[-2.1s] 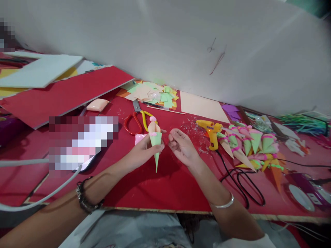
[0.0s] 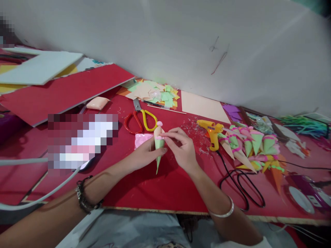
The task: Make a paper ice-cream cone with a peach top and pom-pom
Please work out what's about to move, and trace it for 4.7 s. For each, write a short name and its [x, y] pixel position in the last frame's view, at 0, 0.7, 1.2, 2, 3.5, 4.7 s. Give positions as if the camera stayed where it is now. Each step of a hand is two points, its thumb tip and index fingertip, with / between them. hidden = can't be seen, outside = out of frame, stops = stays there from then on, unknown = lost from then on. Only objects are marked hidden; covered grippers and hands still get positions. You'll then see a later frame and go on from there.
green paper ice-cream cone with peach top and pink pom-pom: [159, 143] [160, 144] [146, 127] [147, 129] [153, 132] [150, 133]
small plastic bag of pink clay: [143, 141] [143, 141] [153, 139] [154, 141] [157, 142] [157, 142]
left hand: [166, 148]/[168, 142] [167, 152]/[169, 143] [156, 130]/[154, 129] [157, 132]/[153, 134] [158, 139]/[156, 138] [157, 136]/[156, 139]
right hand: [167, 137]/[160, 134] [165, 140]/[163, 140] [164, 141]/[159, 135] [161, 142]/[157, 140] [163, 142]/[160, 140] [171, 132]/[167, 130]

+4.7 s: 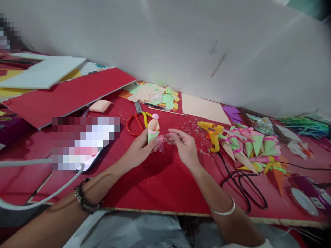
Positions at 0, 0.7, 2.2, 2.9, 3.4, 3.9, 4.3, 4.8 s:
green paper ice-cream cone with peach top and pink pom-pom: [152, 134] [151, 133] [157, 140] [159, 141] [159, 143] [160, 143] [159, 144] [148, 132]
small plastic bag of pink clay: [158, 143] [158, 143] [146, 141] [146, 141] [146, 141] [146, 141] [146, 141] [157, 142]
left hand: [159, 137]/[157, 141] [158, 136]/[155, 145] [166, 149]/[162, 145] [167, 151]/[165, 146] [169, 153]/[165, 149] [169, 153]/[167, 147] [169, 154]/[167, 148] [158, 137]/[153, 138]
right hand: [173, 133]/[168, 132] [171, 135]/[170, 135] [169, 137]/[168, 133] [172, 136]/[170, 133] [167, 140]/[163, 138] [166, 140]/[165, 137] [165, 140]/[166, 138] [168, 143]/[164, 138]

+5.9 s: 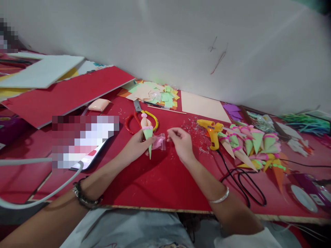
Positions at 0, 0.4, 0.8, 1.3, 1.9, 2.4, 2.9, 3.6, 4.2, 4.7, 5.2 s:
green paper ice-cream cone with peach top and pink pom-pom: [148, 132] [149, 133] [149, 134] [148, 133] [149, 134] [149, 134] [155, 139] [158, 143] [158, 144] [146, 129] [126, 120]
small plastic bag of pink clay: [157, 143] [158, 143] [158, 142] [158, 142] [158, 142] [158, 142] [144, 139] stops
left hand: [158, 137]/[154, 138] [158, 137]/[155, 138] [158, 137]/[155, 138] [158, 137]/[155, 139] [158, 137]/[155, 139] [158, 137]/[156, 138] [165, 147]/[164, 149] [168, 151]/[166, 155] [168, 154]/[165, 158] [156, 137]/[156, 140] [140, 128]/[138, 134]
right hand: [171, 131]/[169, 131] [174, 129]/[173, 127] [172, 131]/[171, 129] [172, 131]/[168, 131] [169, 133]/[169, 135] [169, 134]/[168, 131] [171, 131]/[170, 131] [164, 137]/[159, 134] [164, 138]/[162, 137] [177, 129]/[174, 130] [173, 132]/[171, 133]

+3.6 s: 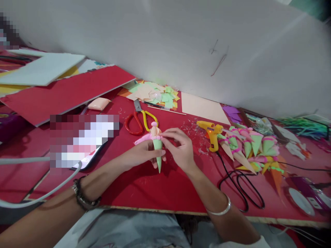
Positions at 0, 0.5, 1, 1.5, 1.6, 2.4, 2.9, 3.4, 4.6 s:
green paper ice-cream cone with peach top and pink pom-pom: [157, 143] [157, 144] [146, 130] [126, 120] [138, 127] [148, 135] [149, 136] stops
small plastic bag of pink clay: [144, 140] [144, 140] [144, 140] [144, 140] [144, 140] [154, 144] [155, 145] [154, 148] [155, 151]
left hand: [167, 152]/[165, 155] [167, 155]/[165, 159] [156, 138]/[156, 140] [140, 129]/[138, 134] [147, 133]/[145, 139] [158, 142]/[154, 151] [158, 143]/[155, 152] [158, 143]/[155, 153] [158, 144]/[153, 154]
right hand: [164, 137]/[159, 135] [163, 139]/[162, 137] [177, 130]/[174, 130] [173, 133]/[170, 134] [170, 137]/[167, 137] [162, 141]/[158, 138] [162, 138]/[158, 135] [162, 145]/[157, 138] [164, 143]/[162, 144]

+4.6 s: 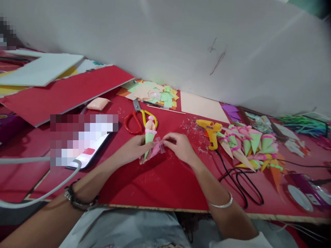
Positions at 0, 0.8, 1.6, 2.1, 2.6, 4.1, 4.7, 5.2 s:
green paper ice-cream cone with peach top and pink pom-pom: [149, 136] [146, 130] [144, 132] [146, 138] [145, 138] [149, 138] [154, 142] [155, 144]
left hand: [157, 143]/[153, 153] [156, 140]/[153, 143] [158, 143]/[154, 148] [162, 153]/[159, 159] [161, 153]/[160, 158] [164, 152]/[164, 158] [166, 156]/[165, 160] [166, 160]/[165, 164]
right hand: [164, 142]/[162, 142] [162, 139]/[160, 133] [175, 129]/[172, 125] [166, 135]/[164, 132] [164, 137]/[160, 134] [168, 133]/[167, 128] [162, 136]/[160, 134] [161, 137]/[162, 130]

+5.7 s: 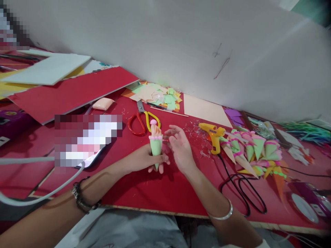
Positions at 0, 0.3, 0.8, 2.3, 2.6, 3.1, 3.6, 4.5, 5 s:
green paper ice-cream cone with peach top and pink pom-pom: [156, 143] [149, 134] [151, 136] [158, 135] [158, 135] [158, 135] [159, 136] [162, 144] [162, 144]
left hand: [168, 156]/[167, 164] [162, 140]/[154, 153] [162, 141]/[157, 155] [163, 145]/[161, 152] [164, 146]/[161, 151] [164, 145]/[161, 152] [164, 146]/[162, 152] [167, 153]/[163, 159] [166, 155]/[163, 159]
right hand: [168, 138]/[170, 128] [160, 147]/[158, 139] [170, 138]/[171, 138] [173, 136]/[177, 137] [178, 132]/[173, 139] [172, 137]/[166, 137] [171, 137]/[170, 135] [168, 141]/[165, 138] [167, 140]/[170, 132]

